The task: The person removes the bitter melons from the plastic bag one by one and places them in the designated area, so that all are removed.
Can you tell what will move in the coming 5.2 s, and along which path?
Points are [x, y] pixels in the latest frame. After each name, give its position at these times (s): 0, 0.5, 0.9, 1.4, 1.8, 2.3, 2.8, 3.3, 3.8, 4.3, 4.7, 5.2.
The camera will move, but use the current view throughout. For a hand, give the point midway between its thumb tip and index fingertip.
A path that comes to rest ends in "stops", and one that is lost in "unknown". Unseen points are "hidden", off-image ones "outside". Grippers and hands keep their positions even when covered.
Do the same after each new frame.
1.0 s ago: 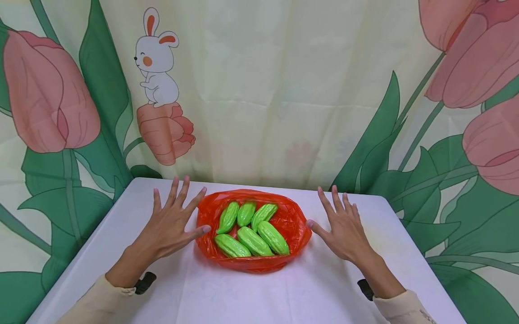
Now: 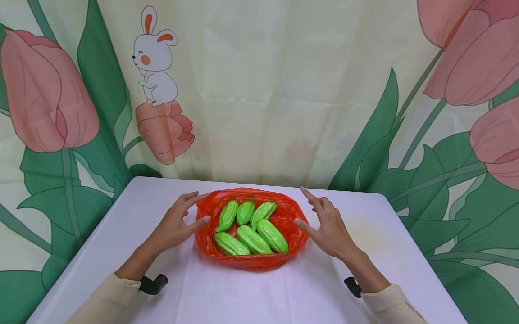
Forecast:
green bitter melon: [272, 236] [272, 236] [272, 236] [272, 236] [272, 236] [272, 235] [271, 236] [271, 233] [273, 229] [279, 224] [287, 221] [296, 218]
right hand: [302, 207] [289, 214] [281, 220] [271, 227] [269, 230] [269, 233] [268, 233] [269, 228] [271, 223] [276, 217] [286, 213] [296, 211]

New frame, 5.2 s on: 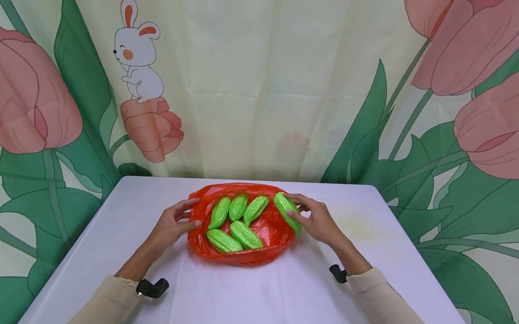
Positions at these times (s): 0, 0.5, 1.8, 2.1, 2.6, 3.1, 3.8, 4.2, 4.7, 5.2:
green bitter melon: [288, 212] [299, 208] [311, 216] [311, 219] stops
right hand: [288, 206] [300, 201] [312, 207] [311, 209] [312, 210] [312, 210] [317, 206] [317, 198] [301, 194] [286, 197]

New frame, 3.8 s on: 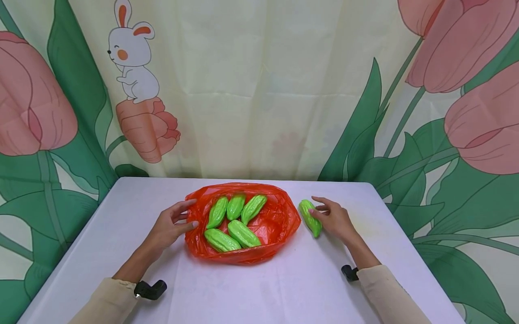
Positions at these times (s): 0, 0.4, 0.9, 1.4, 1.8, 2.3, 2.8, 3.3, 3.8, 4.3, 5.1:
right hand: [314, 204] [314, 196] [299, 193] [283, 196] [271, 202] [260, 211] [250, 221] [243, 229] [241, 232] [242, 234] [244, 230]

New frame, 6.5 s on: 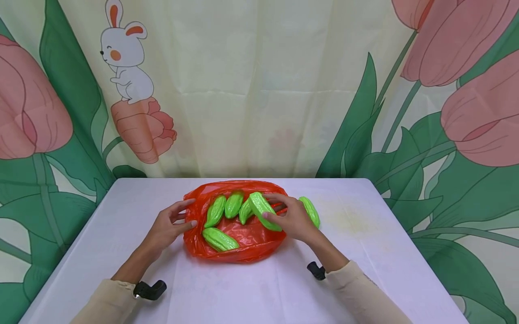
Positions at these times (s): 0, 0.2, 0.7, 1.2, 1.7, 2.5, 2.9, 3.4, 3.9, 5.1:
green bitter melon: [265, 212] [271, 209] [287, 206] [304, 206] [315, 204] [324, 208] [325, 211] stops
right hand: [265, 207] [272, 205] [289, 200] [308, 199] [320, 197] [328, 201] [329, 204] [327, 206] [329, 205] [300, 189]

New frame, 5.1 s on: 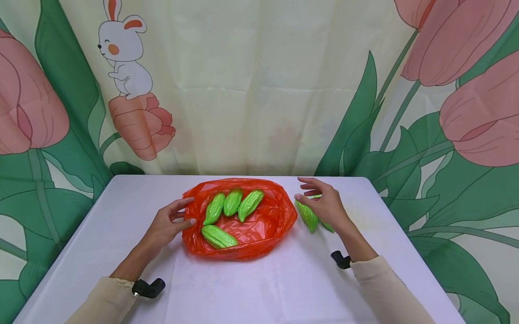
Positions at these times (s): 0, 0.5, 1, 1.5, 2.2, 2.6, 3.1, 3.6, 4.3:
right hand: [300, 188] [277, 193] [257, 200] [239, 209] [220, 221] [215, 228] [215, 234] [217, 236] [222, 229]

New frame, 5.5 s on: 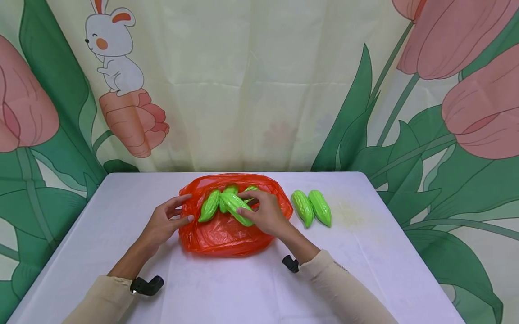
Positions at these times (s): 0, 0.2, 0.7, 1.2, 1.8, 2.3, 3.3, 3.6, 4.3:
green bitter melon: [237, 208] [242, 205] [256, 199] [271, 191] [288, 186] [301, 186] [330, 194] [333, 198] [334, 205]
right hand: [239, 204] [244, 202] [258, 194] [274, 185] [291, 181] [306, 180] [336, 187] [340, 192] [341, 199]

